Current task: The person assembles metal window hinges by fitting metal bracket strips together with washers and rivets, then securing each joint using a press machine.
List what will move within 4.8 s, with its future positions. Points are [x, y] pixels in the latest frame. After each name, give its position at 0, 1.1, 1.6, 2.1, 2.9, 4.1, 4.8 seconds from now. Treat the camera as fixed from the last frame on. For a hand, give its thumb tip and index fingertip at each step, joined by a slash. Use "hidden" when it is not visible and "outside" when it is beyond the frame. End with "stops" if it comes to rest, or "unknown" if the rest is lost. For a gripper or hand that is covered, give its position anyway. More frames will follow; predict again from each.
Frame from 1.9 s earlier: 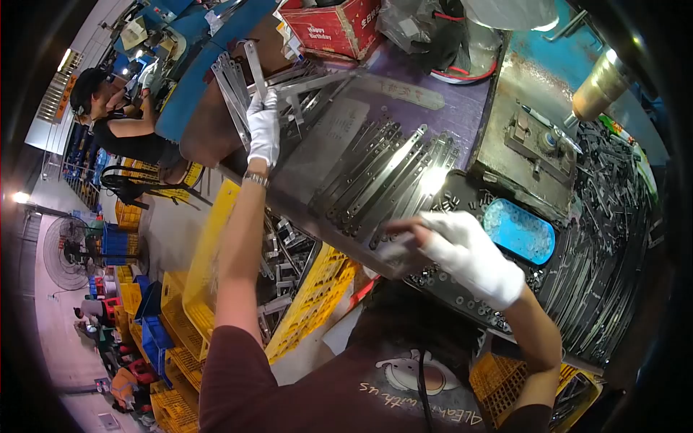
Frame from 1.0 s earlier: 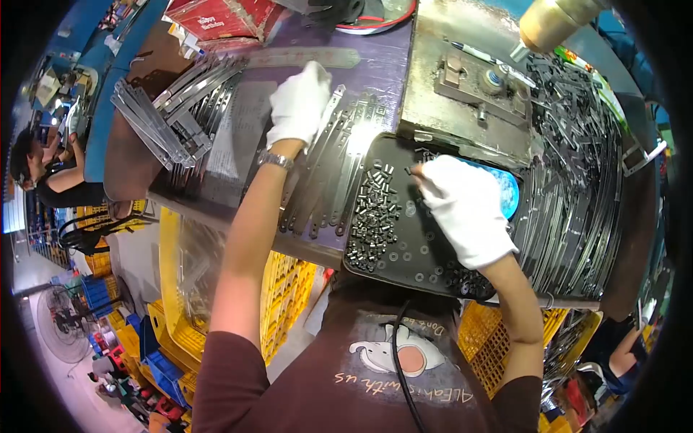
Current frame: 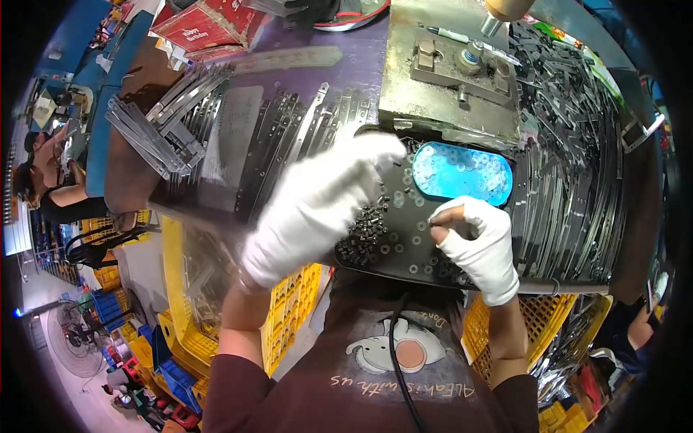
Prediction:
long slotted metal hinge strip: hidden [400, 255] [388, 217] [402, 190] [393, 226] [412, 220] [442, 153]
L-shaped metal hinge bracket: hidden hidden hidden hidden [568, 108] [514, 150] [527, 60]
left hand: [369, 179]/[391, 146] [430, 269]/[435, 237] [398, 223]/[407, 208] [424, 188]/[428, 180] [437, 172]/[436, 167] [476, 149]/[466, 150] [478, 86]/[471, 89]
right hand: [436, 228]/[437, 223] [435, 262]/[447, 267] [485, 176]/[481, 165] [465, 178]/[471, 174] [558, 117]/[559, 112] [506, 176]/[504, 169] [524, 88]/[509, 82]

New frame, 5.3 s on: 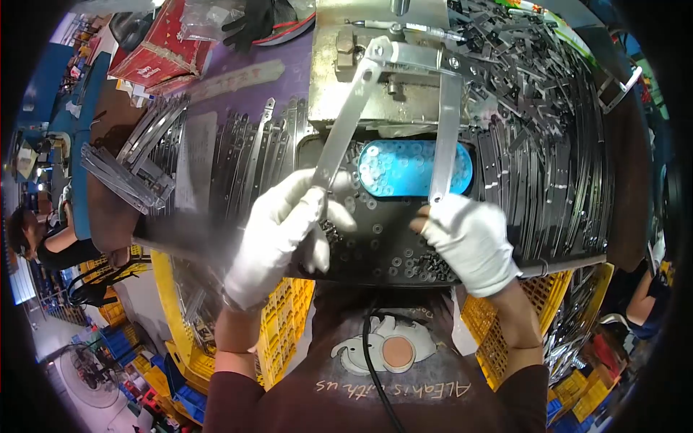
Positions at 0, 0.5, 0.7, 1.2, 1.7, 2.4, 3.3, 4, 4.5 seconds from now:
long slotted metal hinge strip: [328, 165] [395, 242] [391, 242] [321, 197] [380, 207] [356, 182] [392, 123] [224, 176] [286, 185]
L-shaped metal hinge bracket: [450, 63] [536, 177] [538, 177] [409, 94] [489, 130] [448, 105] [487, 57] [312, 27] [370, 71]
flat metal hinge arm strip: hidden hidden hidden hidden hidden [535, 177] [430, 176] [451, 212] [368, 248]
left hand: [325, 187]/[339, 178] [381, 255]/[388, 221] [374, 253]/[384, 218] [314, 230]/[316, 203] [363, 248]/[367, 219] [346, 213]/[351, 192] [375, 151]/[383, 133] [230, 209]/[222, 171] [277, 210]/[278, 180]
right hand: [430, 218]/[436, 208] [390, 249]/[392, 238] [389, 246]/[397, 231] [390, 237]/[393, 229] [388, 243]/[377, 232] [532, 200]/[531, 193] [447, 215]/[438, 182] [462, 220]/[456, 215] [385, 245]/[378, 243]

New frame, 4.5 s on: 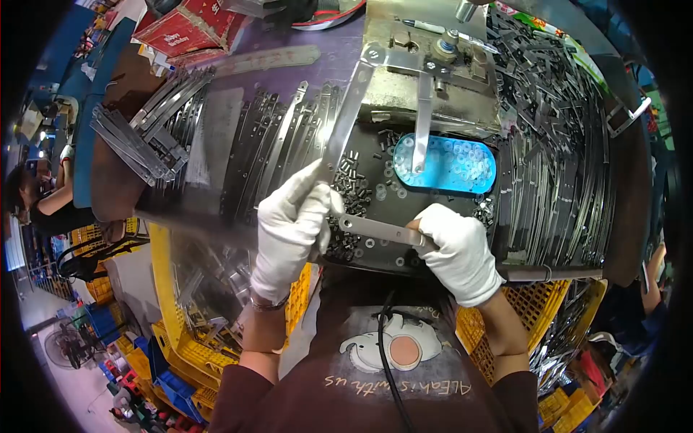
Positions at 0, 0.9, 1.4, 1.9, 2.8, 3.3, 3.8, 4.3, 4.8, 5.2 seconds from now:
long slotted metal hinge strip: [331, 160] [432, 182] [430, 142] [456, 31] [441, 60] [415, 132] [467, 167] [472, 182] [353, 80] [349, 68]
L-shaped metal hinge bracket: [429, 65] [519, 118] [517, 92] [541, 29] [549, 87] [532, 215] [560, 285] [549, 302] [498, 140] [482, 116]
flat metal hinge arm strip: [401, 234] [455, 169] [444, 184] [482, 73] [482, 128] [391, 187] [415, 227] [420, 236] [337, 162] [338, 150]
left hand: [320, 185]/[322, 155] [409, 221]/[420, 187] [412, 175]/[416, 151] [456, 38]/[457, 55] [443, 124]/[451, 135] [389, 205]/[403, 195] [411, 235]/[419, 198] [417, 247]/[428, 205] [339, 167]/[344, 140] [341, 152]/[342, 127]
right hand: [418, 233]/[411, 230] [424, 201]/[444, 188] [461, 226]/[450, 186] [490, 110]/[484, 70] [466, 184]/[472, 167] [458, 237]/[464, 235] [426, 226]/[420, 215] [430, 229]/[465, 237] [449, 169]/[458, 165] [453, 165]/[459, 160]

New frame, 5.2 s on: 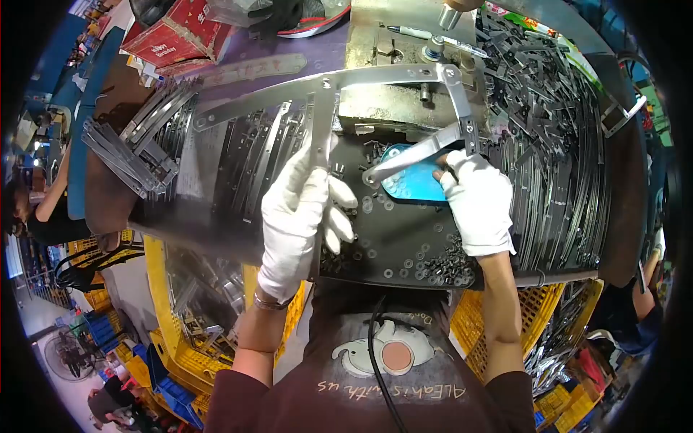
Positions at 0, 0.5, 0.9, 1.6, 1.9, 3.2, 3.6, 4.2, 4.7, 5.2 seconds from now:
long slotted metal hinge strip: [328, 82] [404, 125] [394, 130] [416, 83] outside hidden hidden hidden [279, 134] [289, 183]
L-shaped metal hinge bracket: [468, 128] [510, 165] [433, 230] [442, 176] [467, 62] [484, 67] [459, 79] [415, 103] [380, 124] [395, 115]
flat metal hinge arm strip: [319, 168] [393, 194] [372, 197] [407, 176] [412, 98] [400, 109] [405, 99] [462, 168] [337, 253] [384, 226]
long metal hinge track: hidden hidden hidden hidden hidden hidden hidden hidden [585, 212] [457, 189]
left hand: [321, 170]/[324, 143] [382, 211]/[386, 181] [365, 217]/[376, 186] [410, 190]/[417, 157] [450, 68]/[451, 66] [443, 49]/[451, 67] [441, 45]/[452, 62] [494, 95]/[499, 116] [304, 152]/[335, 138] [351, 163]/[363, 141]
right hand: [440, 176]/[447, 170] [408, 209]/[411, 196] [435, 237]/[430, 220] [444, 189]/[449, 167] [470, 79]/[474, 64] [470, 68]/[472, 57] [477, 63]/[473, 57] [495, 151]/[496, 142] [579, 235]/[582, 228] [499, 270]/[497, 258]

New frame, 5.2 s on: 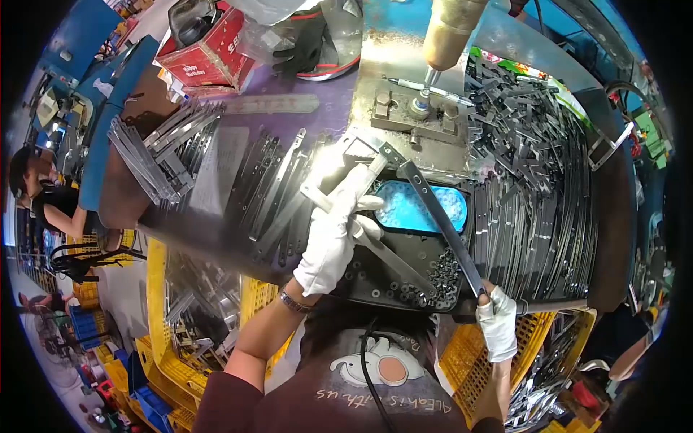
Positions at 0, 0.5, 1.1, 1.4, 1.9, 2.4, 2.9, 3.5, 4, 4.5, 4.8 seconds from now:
long slotted metal hinge strip: [298, 204] [304, 184] [307, 209] [301, 256] [296, 321] [363, 334] [381, 320] [395, 337] [392, 331] [405, 323] [404, 315]
L-shaped metal hinge bracket: [388, 155] [378, 160] [402, 209] [347, 236] [241, 283] [331, 298] [344, 292] [355, 312] [352, 297] [363, 283] [361, 271]
flat metal hinge arm strip: [374, 246] [368, 241] [350, 295] [339, 278] [318, 248] [413, 279] [423, 261] [415, 265] [415, 253] [423, 235] [424, 227]
long metal hinge track: [442, 222] [432, 215] [414, 198] [256, 221] [213, 233] [321, 250] [324, 249] [364, 265] [363, 253] [371, 236] [377, 217]
left hand: [350, 191]/[361, 175] [348, 189]/[363, 176] [349, 234]/[366, 217] [305, 371]/[331, 336] [239, 245]/[236, 254] [322, 260]/[326, 270] [333, 255]/[335, 270] [370, 283]/[366, 278] [369, 266]/[368, 265] [382, 244]/[379, 244] [388, 221]/[385, 231]
right hand: [478, 293]/[478, 284] [471, 294]/[471, 285] [452, 280]/[449, 268] [364, 264]/[352, 246] [352, 259]/[356, 258] [433, 222]/[425, 230] [455, 215]/[449, 215] [417, 219]/[418, 212] [423, 200]/[425, 200] [431, 173]/[430, 180] [433, 160]/[427, 164]

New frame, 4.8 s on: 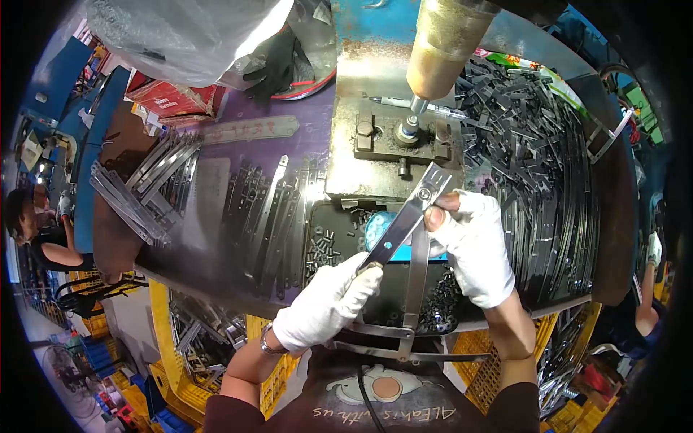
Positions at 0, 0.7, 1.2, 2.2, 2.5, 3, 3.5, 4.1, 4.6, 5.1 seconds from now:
long slotted metal hinge strip: [403, 355] [413, 323] [386, 330] [127, 205] stops
L-shaped metal hinge bracket: [355, 327] [353, 285] hidden hidden hidden hidden hidden hidden hidden hidden
flat metal hinge arm strip: [417, 279] [420, 227] [399, 226] hidden hidden hidden hidden hidden hidden hidden
long metal hinge track: [368, 265] [348, 229] [314, 242] hidden hidden hidden hidden hidden hidden hidden
long slotted metal hinge strip: hidden hidden hidden hidden [222, 190] [313, 284] [347, 303] [342, 303] [364, 304] [345, 296]
left hand: [379, 271]/[377, 276] [378, 203]/[383, 223] [347, 275]/[345, 230] [233, 188]/[220, 177] [226, 182]/[222, 180] [327, 293]/[333, 256] [354, 309]/[361, 273] [382, 261]/[384, 239] [402, 271]/[407, 244] [389, 243]/[392, 222]
right hand: [424, 208]/[418, 204] [423, 134]/[415, 137] [384, 253]/[388, 260] [364, 285]/[357, 273] [361, 250]/[361, 246] [351, 274]/[350, 269] [374, 291]/[379, 280] [418, 238]/[426, 236] [440, 218]/[450, 214] [530, 130]/[526, 123]

